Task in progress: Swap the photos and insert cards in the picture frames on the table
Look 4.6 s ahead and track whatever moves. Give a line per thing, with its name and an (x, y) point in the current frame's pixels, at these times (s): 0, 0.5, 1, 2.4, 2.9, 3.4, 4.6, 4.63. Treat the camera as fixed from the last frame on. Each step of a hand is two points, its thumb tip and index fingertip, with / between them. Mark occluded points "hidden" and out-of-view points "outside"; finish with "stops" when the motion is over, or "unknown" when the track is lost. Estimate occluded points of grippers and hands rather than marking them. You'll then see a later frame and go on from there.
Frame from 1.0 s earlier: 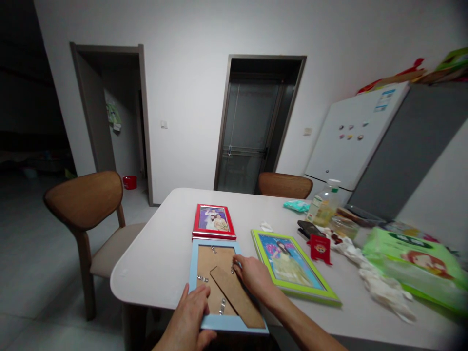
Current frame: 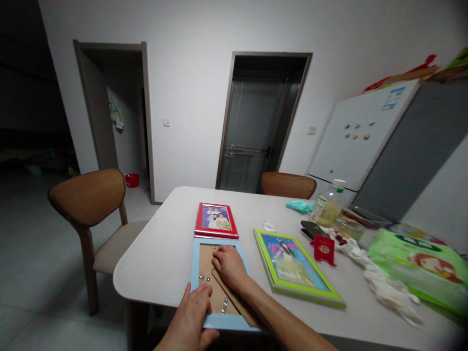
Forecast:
brown backing board with stand: (222, 281) (221, 281) (221, 282) (223, 279) (220, 278) (223, 278) (175, 273) (175, 272)
left hand: (205, 333)/(213, 291) (206, 333)/(214, 291) (206, 333)/(216, 291) (209, 330)/(218, 294) (207, 333)/(217, 293) (206, 333)/(216, 294) (156, 275)/(155, 261) (156, 275)/(155, 260)
right hand: (215, 257)/(215, 261) (214, 253)/(214, 256) (211, 259)/(208, 261) (203, 269)/(203, 271) (226, 307)/(218, 301) (231, 301)/(226, 279) (250, 271)/(247, 254) (251, 270)/(248, 253)

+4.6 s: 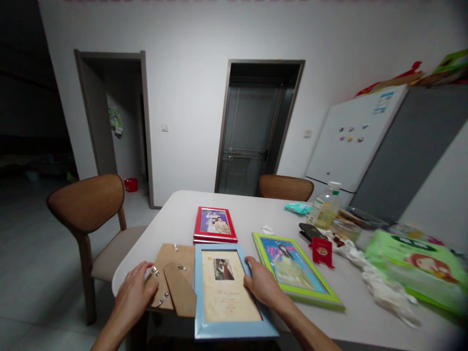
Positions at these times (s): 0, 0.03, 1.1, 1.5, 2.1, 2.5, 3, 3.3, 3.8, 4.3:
brown backing board with stand: (174, 278) (174, 278) (164, 276) stops
pink photo and beige insert card stack: (228, 286) (228, 286) (190, 276) (196, 281) (198, 281) (200, 278) (187, 254) (212, 253) (242, 273) (229, 278)
left hand: (155, 280)/(155, 266) (156, 281)/(155, 266) (172, 282)/(169, 272) (171, 302)/(171, 289) (182, 324)/(196, 294) (185, 312)/(197, 289) (168, 262)/(173, 258) (196, 271)/(202, 271) (212, 332)/(213, 298) (212, 347)/(214, 325)
right hand: (249, 274)/(246, 258) (250, 273)/(246, 257) (254, 272)/(249, 253) (251, 276)/(245, 263) (250, 277)/(245, 263) (249, 277)/(244, 263) (231, 278)/(225, 270) (225, 261)/(215, 260) (250, 263)/(244, 252) (239, 267)/(233, 255)

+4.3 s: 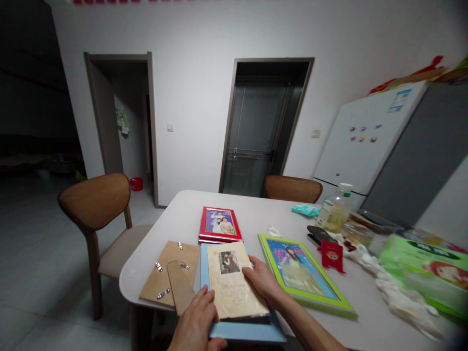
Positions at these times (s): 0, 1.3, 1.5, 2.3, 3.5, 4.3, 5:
pink photo and beige insert card stack: (235, 280) (235, 284) (235, 283) (232, 287) (232, 288) (231, 290) (232, 286)
left hand: (218, 348)/(220, 326) (217, 349)/(220, 326) (218, 347)/(220, 326) (219, 348)/(222, 316) (221, 345)/(220, 322) outside/(217, 329) (154, 303)/(157, 286)
right hand: (246, 269)/(239, 257) (247, 273)/(247, 267) (247, 275)/(248, 273) (238, 277)/(235, 256) (214, 276)/(214, 261) (211, 271)/(207, 262) (170, 299)/(170, 277)

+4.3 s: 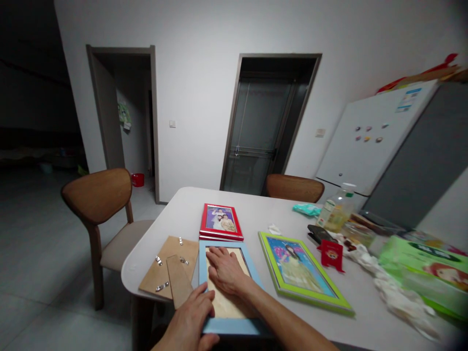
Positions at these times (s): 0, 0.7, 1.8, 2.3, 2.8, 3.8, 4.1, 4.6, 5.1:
brown backing board with stand: (172, 268) (168, 265) (229, 276) stops
left hand: (211, 342)/(217, 320) (155, 294)/(158, 278) (226, 312)/(227, 303) (218, 328)/(221, 292) (218, 328)/(218, 289) (220, 329)/(222, 293) (220, 331)/(223, 293) (220, 330)/(223, 292) (223, 331)/(223, 296)
right hand: (212, 266)/(207, 257) (171, 291)/(171, 270) (242, 296)/(232, 283) (237, 271)/(234, 273) (234, 267)/(229, 268) (243, 265)/(243, 272) (245, 268)/(243, 270) (217, 254)/(218, 256) (218, 250)/(217, 254)

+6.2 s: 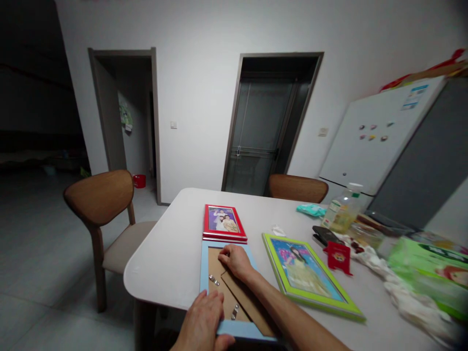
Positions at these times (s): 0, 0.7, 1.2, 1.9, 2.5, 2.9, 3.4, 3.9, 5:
left hand: (224, 342)/(226, 299) (222, 341)/(225, 298) (221, 340)/(226, 299) (221, 337)/(227, 297) (222, 338)/(227, 299) (221, 337)/(228, 305) (219, 333)/(224, 319) (217, 328)/(220, 317) (219, 330)/(222, 312)
right hand: (221, 256)/(220, 257) (225, 257)/(222, 260) (226, 255)/(224, 257) (233, 257)/(229, 258) (249, 276)/(243, 274) (246, 308)/(245, 285) (243, 303)/(241, 287) (214, 277)/(214, 275) (233, 296)/(229, 277)

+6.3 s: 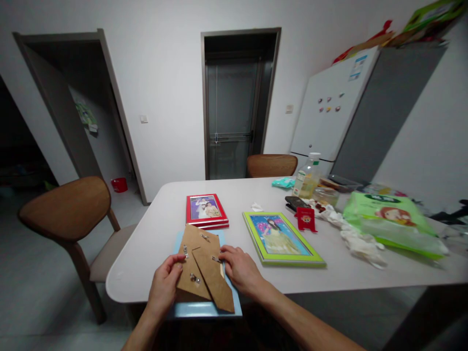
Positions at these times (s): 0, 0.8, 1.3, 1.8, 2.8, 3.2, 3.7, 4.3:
light blue picture frame: (206, 283) (227, 275) (231, 267) (231, 263) (225, 270) (224, 268) (221, 297) (225, 273)
brown backing board with stand: (204, 266) (161, 276) (162, 279) (138, 281) stops
pink photo and beige insert card stack: hidden (226, 267) (226, 267) (227, 256) (185, 271) (188, 264) (208, 248) (225, 262)
left hand: (181, 264)/(183, 258) (136, 271)/(133, 266) (170, 294)/(167, 271) (246, 293)/(236, 253) (174, 296)/(174, 274) (179, 295)/(193, 272) (194, 266)/(200, 254) (210, 302)/(208, 271)
right hand: (227, 264)/(218, 262) (245, 254)/(240, 235) (251, 251)/(250, 234) (244, 243)/(246, 227) (242, 257)/(240, 249) (241, 261)/(236, 247) (224, 246)/(215, 246) (239, 248)/(232, 237)

